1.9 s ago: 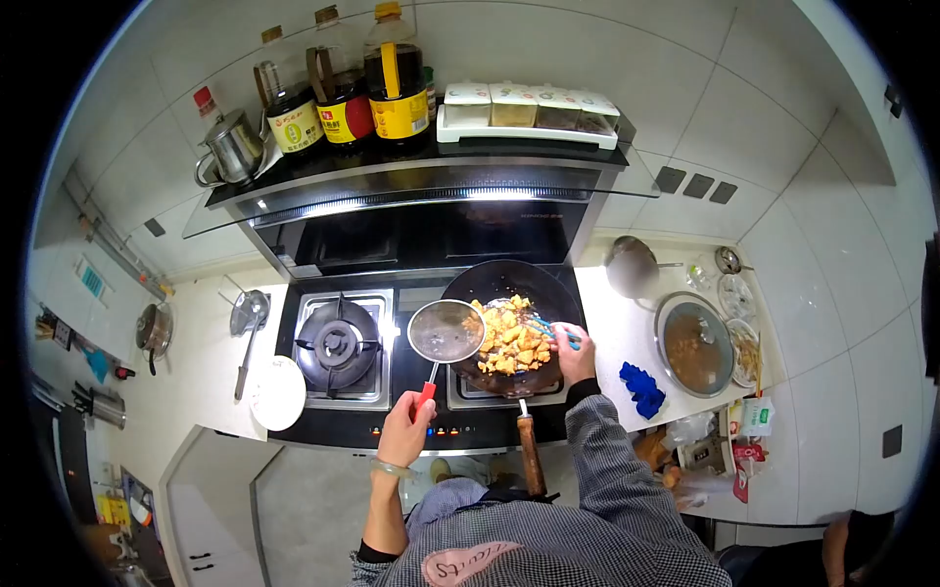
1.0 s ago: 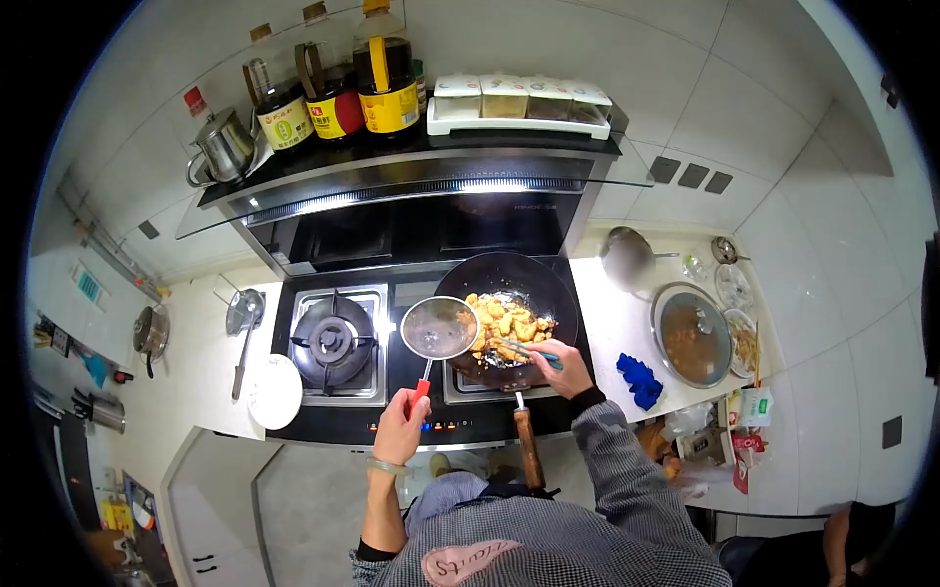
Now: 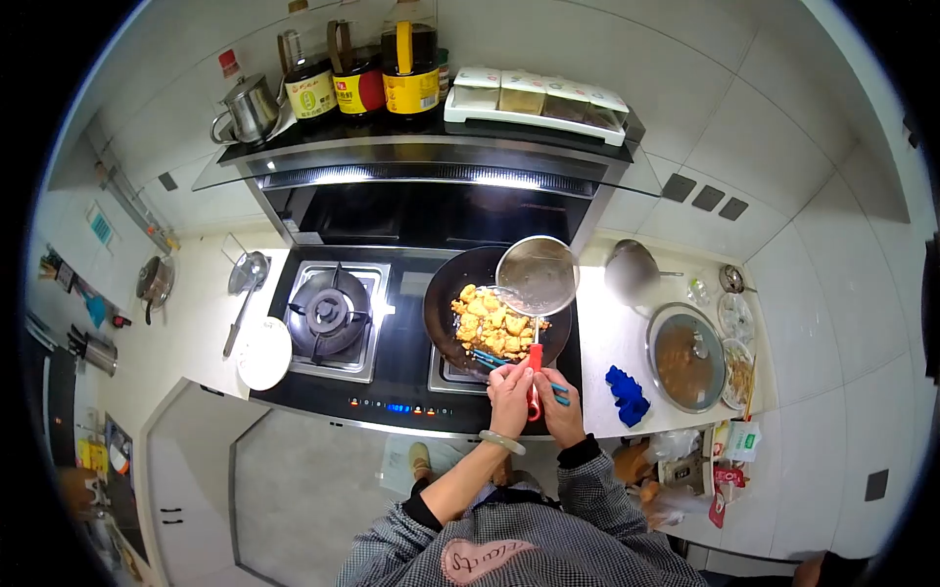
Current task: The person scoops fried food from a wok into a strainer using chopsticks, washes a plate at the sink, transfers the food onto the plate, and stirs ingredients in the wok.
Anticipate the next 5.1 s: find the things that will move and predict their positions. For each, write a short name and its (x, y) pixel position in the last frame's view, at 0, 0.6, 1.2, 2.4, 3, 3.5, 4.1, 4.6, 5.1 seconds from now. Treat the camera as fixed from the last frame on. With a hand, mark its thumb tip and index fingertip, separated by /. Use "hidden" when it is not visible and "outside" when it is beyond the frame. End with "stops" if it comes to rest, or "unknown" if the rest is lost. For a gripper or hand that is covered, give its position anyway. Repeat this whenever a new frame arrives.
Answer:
mesh strainer with red handle: (538, 279) (546, 281) (553, 289) (473, 295) (478, 329) (479, 342) stops
pair of blue chopsticks: (517, 373) (534, 371) (530, 377) (547, 355) (581, 338) (556, 321) (555, 312) (562, 316) (506, 288)
left hand: (529, 373)/(527, 362) (457, 446)/(478, 449) (466, 441)/(474, 443) (481, 391)/(482, 394) (474, 412)/(476, 414) (474, 421)/(481, 421) stops
right hand: (539, 378)/(530, 378) (555, 364)/(544, 370) (556, 373)/(542, 380) (553, 351)/(548, 350) (595, 333)/(583, 332) (557, 319)/(549, 318) (561, 309)/(553, 308) (569, 312)/(560, 313) (510, 278)/(505, 283)

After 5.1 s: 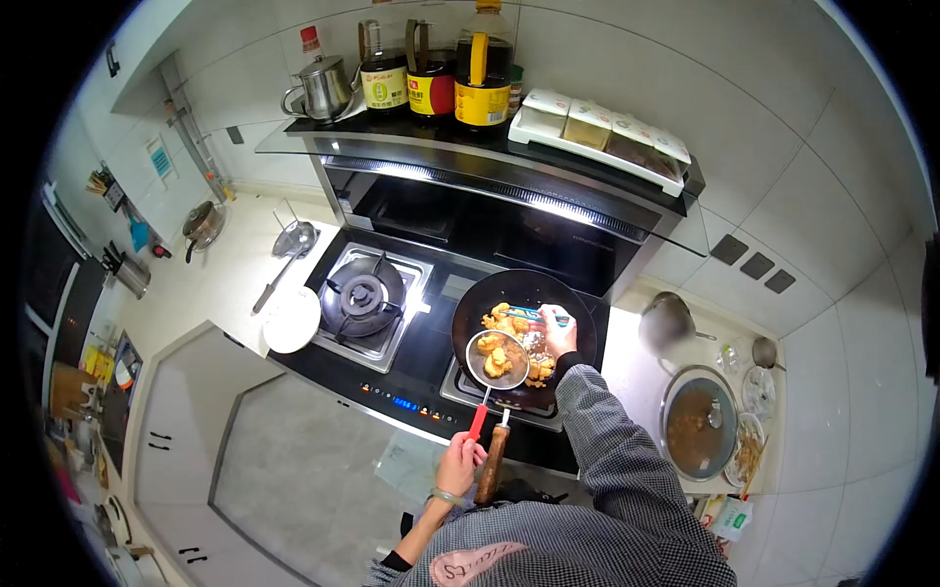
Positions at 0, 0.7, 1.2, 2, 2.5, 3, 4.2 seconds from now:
pair of blue chopsticks: (538, 316) (560, 328) (558, 331) (548, 334) (547, 331) (556, 329) (580, 341)
right hand: (543, 306)/(538, 310) (570, 321)/(564, 322) (565, 326)/(558, 328) (554, 327)/(547, 329) (553, 323)/(546, 326) (555, 325)/(549, 324) (593, 336)/(585, 338)

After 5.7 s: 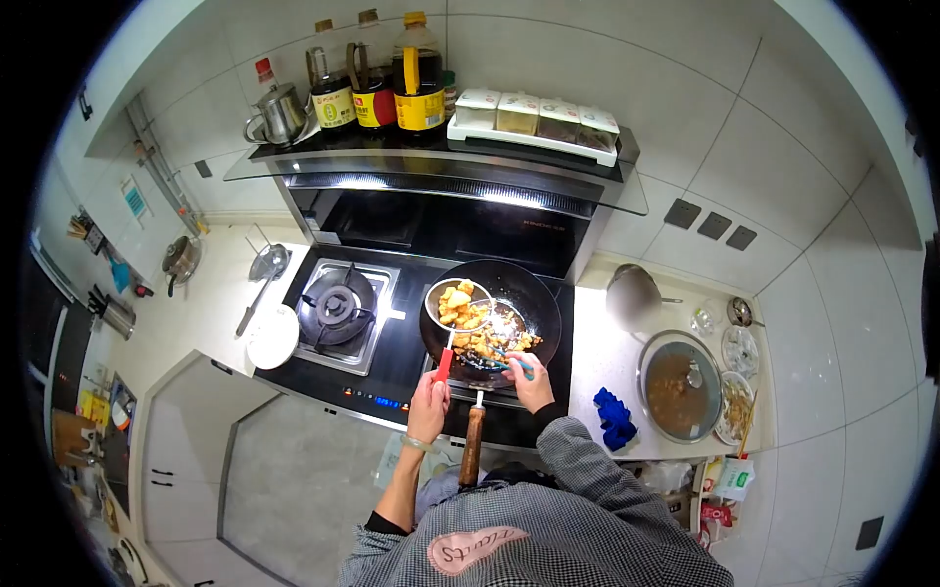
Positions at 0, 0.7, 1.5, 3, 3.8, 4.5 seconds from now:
mesh strainer with red handle: (458, 308) (468, 321) (445, 305) (462, 342) (465, 352) (466, 351)
pair of blue chopsticks: (511, 361) (524, 346) (525, 350) (545, 360) (527, 360) (551, 346)
golden fried food pieces: (458, 305) (470, 318) (447, 303) (464, 342) (465, 351) (467, 351)
left hand: (440, 381)/(447, 377) (450, 388)/(455, 384) (430, 376)/(436, 372) (448, 415)/(453, 408) (448, 427)/(452, 419) (448, 428)/(452, 419)
right hand: (512, 360)/(508, 358) (541, 344)/(529, 343) (535, 345)/(528, 343) (552, 354)/(547, 357) (531, 353)/(526, 354) (557, 343)/(552, 344)

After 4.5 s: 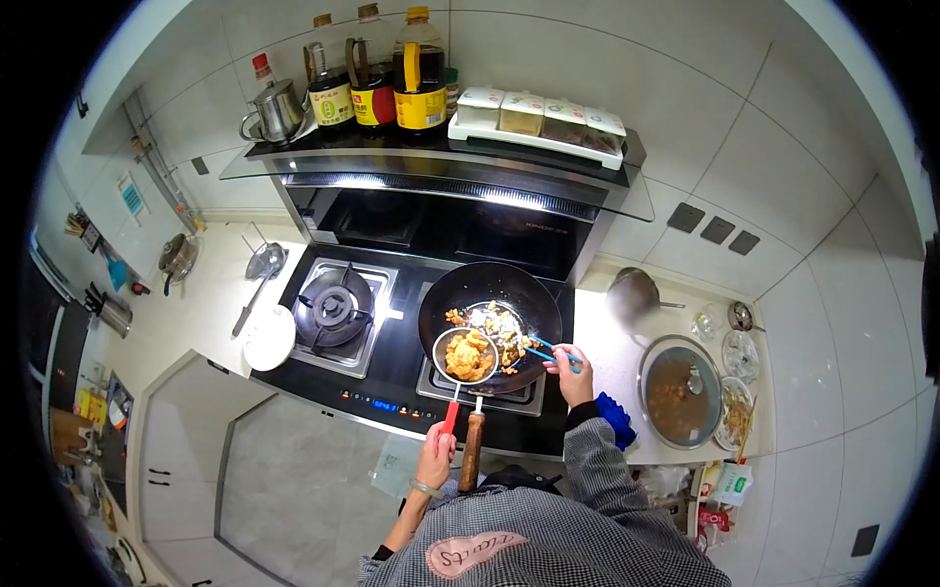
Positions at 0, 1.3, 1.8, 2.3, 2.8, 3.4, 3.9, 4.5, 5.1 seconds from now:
mesh strainer with red handle: (466, 357) (470, 358) (472, 344) (458, 280) (456, 301) (455, 347) (467, 358) stops
pair of blue chopsticks: (552, 352) (541, 350) (555, 346) (477, 330) (527, 356) (552, 341) (549, 334) (522, 309) (533, 322)
golden fried food pieces: (467, 357) (473, 357) (474, 342) (460, 277) (459, 300) (456, 346) (469, 356) stops
left hand: (447, 435)/(452, 425) (447, 435)/(453, 428) (446, 417)/(456, 419) (428, 353)/(441, 357) (432, 372)/(443, 375) (434, 418)/(444, 419) (446, 427)/(454, 427) stops
right hand: (558, 350)/(553, 350) (549, 344)/(542, 346) (568, 340)/(556, 344) (485, 330)/(482, 329) (528, 358)/(527, 353) (559, 343)/(556, 340) (562, 331)/(556, 331) (526, 305)/(524, 306) (538, 316)/(536, 318)

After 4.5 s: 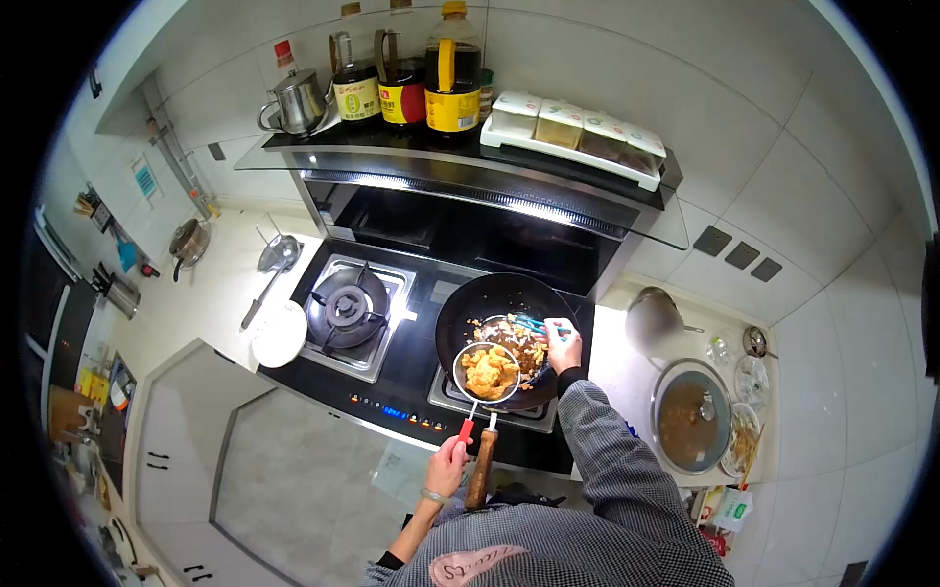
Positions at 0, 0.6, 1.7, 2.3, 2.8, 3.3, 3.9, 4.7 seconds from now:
pair of blue chopsticks: (543, 326) (554, 340) (569, 359) (559, 366) (562, 375) (577, 357) (551, 366) (579, 366)
right hand: (548, 322)/(546, 322) (560, 335)/(557, 336) (580, 359)/(576, 359) (570, 362)/(566, 363) (581, 373)/(572, 371) (600, 353)/(591, 355) (565, 364)/(561, 366) (593, 364)/(581, 363)

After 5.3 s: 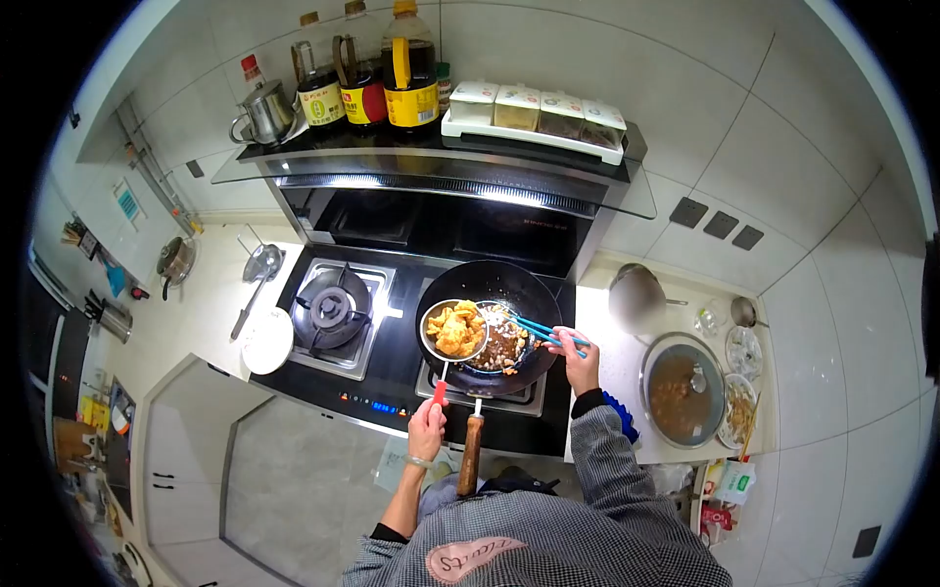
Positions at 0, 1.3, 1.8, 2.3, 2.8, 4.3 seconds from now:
pair of blue chopsticks: (549, 335) (514, 318) (535, 325) (535, 324) (529, 333) (555, 344)
right hand: (563, 331)/(554, 330) (519, 313)/(514, 314) (542, 320)/(533, 320) (541, 319)/(536, 320) (546, 326)/(536, 327) (566, 340)/(558, 341)

